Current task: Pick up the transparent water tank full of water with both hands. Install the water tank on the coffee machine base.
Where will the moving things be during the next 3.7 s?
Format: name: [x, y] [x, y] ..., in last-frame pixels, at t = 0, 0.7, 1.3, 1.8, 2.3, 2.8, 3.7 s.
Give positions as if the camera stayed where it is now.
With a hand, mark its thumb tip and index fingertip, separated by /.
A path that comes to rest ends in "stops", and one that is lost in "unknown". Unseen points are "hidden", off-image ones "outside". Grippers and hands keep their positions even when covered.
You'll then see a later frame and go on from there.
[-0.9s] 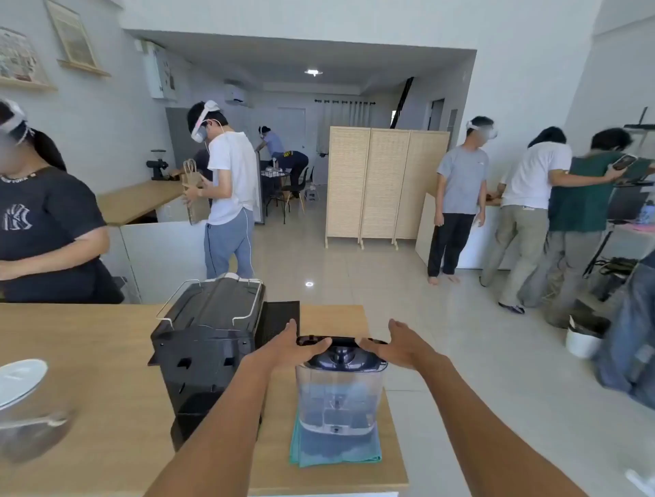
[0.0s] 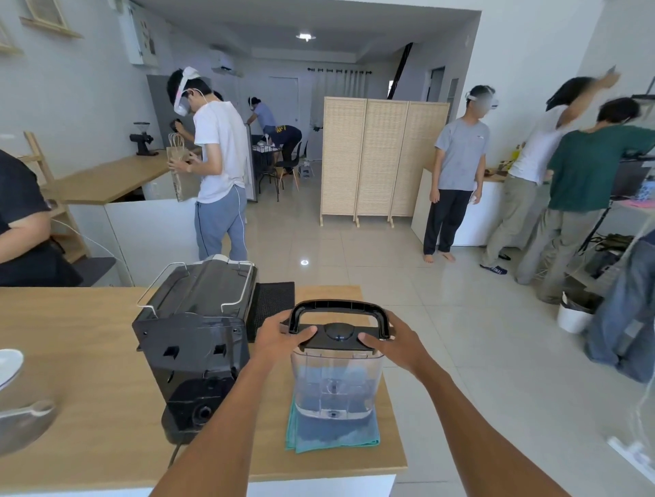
transparent water tank with black lid: [337, 371] [338, 374] [337, 373] [335, 374] [293, 399] [172, 404] [146, 366]
left hand: [316, 330]/[308, 318] [340, 356]/[315, 316] [336, 371]/[315, 318] [324, 380]/[315, 322] [273, 387]/[258, 305] [171, 398]/[152, 313] [146, 356]/[136, 300]
right hand: [360, 336]/[370, 311] [352, 333]/[381, 310] [344, 377]/[364, 317] [345, 379]/[354, 308] [312, 392]/[319, 300] [196, 402]/[229, 308] [183, 358]/[225, 298]

